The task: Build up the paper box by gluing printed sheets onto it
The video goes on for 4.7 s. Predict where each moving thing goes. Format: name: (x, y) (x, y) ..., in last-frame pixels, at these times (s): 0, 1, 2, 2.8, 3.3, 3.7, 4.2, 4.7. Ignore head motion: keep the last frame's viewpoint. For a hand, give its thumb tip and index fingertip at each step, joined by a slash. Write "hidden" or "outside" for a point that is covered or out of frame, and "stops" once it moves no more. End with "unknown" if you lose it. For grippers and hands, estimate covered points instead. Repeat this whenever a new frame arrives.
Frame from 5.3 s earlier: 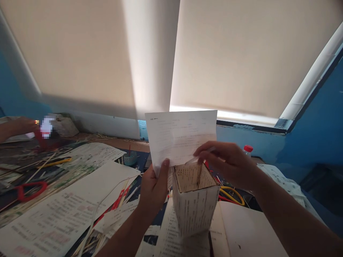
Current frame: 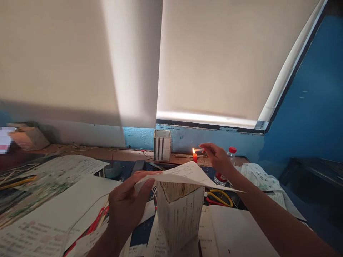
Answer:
printed paper sheet: (185, 176) (187, 186) (186, 182) (186, 182) (186, 182) (186, 181) (187, 181) (186, 177)
hot-melt glue stick: (200, 150) (201, 151) (201, 151) (201, 152) (201, 152) (201, 151) (201, 151) (214, 155)
left hand: (150, 179)/(155, 177) (156, 186)/(162, 180) (152, 179)/(160, 180) (152, 180)/(159, 181) (150, 179)/(160, 181) (150, 178)/(160, 181) (150, 179)/(160, 181) (148, 179)/(156, 182)
right hand: (205, 148)/(200, 147) (202, 149)/(201, 148) (204, 150)/(203, 147) (203, 151)/(203, 147) (204, 150)/(203, 147) (203, 150)/(203, 147) (204, 150)/(204, 146) (220, 151)/(219, 154)

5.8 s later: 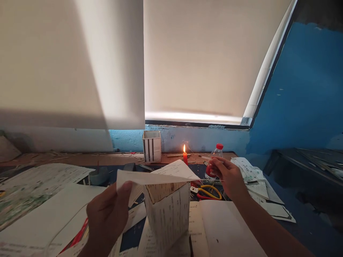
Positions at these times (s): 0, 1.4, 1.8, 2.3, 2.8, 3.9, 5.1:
printed paper sheet: (163, 174) (157, 174) (156, 174) (156, 176) stops
hot-melt glue stick: (206, 158) (195, 189) (190, 190) (183, 198) hidden (186, 192) hidden
left hand: (129, 183)/(135, 184) (127, 185)/(132, 190) (126, 186)/(132, 189) (127, 189)/(131, 199) (126, 189)/(132, 195) (128, 191)/(123, 209) (128, 192)/(119, 213)
right hand: (214, 158)/(213, 159) (206, 196)/(202, 192) (199, 196)/(197, 192) (190, 205)/(186, 201) (177, 217)/(171, 217) (193, 196)/(189, 194) (162, 209)/(161, 211)

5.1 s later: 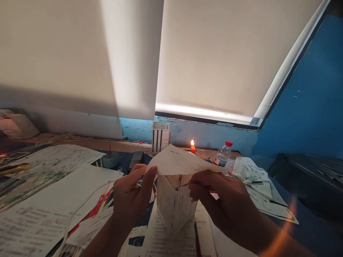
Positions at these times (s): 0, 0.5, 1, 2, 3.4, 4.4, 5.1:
printed paper sheet: (178, 161) (179, 162) (188, 166) (182, 194) (183, 194) (184, 193) (181, 195)
hot-melt glue stick: hidden (208, 181) (275, 149) (206, 166) (210, 161) (211, 164) (200, 171)
left hand: (155, 172)/(148, 189) (157, 174)/(156, 184) (158, 177)/(165, 171) (151, 201)/(170, 181) (149, 202)/(170, 181) (150, 199)/(171, 180) (150, 227)/(168, 175)
right hand: (193, 188)/(191, 190) (214, 189)/(213, 191) (280, 174)/(265, 164) (210, 191)/(201, 187) (211, 182)/(200, 170) (213, 185)/(201, 171) (204, 210)/(192, 184)

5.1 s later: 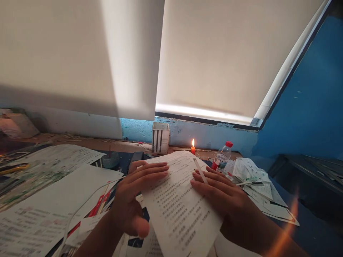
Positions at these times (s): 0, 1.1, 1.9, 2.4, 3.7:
printed paper sheet: (181, 196) (209, 166) (207, 157) (205, 155) (205, 155)
paper-covered box: hidden (198, 212) (195, 195) (189, 197) (187, 200)
hot-melt glue stick: (200, 171) (220, 156) (232, 149) hidden (211, 181)
left hand: (150, 229)/(168, 175) (197, 168)/(196, 175) (194, 156)/(190, 164) (190, 156)/(187, 166) (189, 157)/(183, 170)
right hand: (204, 211)/(192, 184) (234, 181)/(222, 164) (230, 167)/(232, 160) (230, 201)/(229, 190) (216, 205)/(207, 194)

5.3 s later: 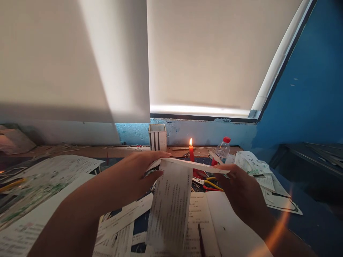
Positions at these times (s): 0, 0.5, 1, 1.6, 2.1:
printed paper sheet: (185, 163) (190, 171) (161, 171) (151, 155) (145, 144)
paper-covered box: (170, 207) (179, 215) (170, 219) (162, 203) (157, 192)
hot-melt glue stick: (216, 158) (215, 169) (243, 177) (197, 221) (197, 221)
left hand: (166, 171)/(173, 163) (168, 216)/(145, 185) (170, 201)/(155, 181) unknown
right hand: (217, 173)/(215, 176) (226, 195)/(223, 194) (261, 226)/(260, 214) (214, 184)/(208, 179) (210, 184)/(208, 180)

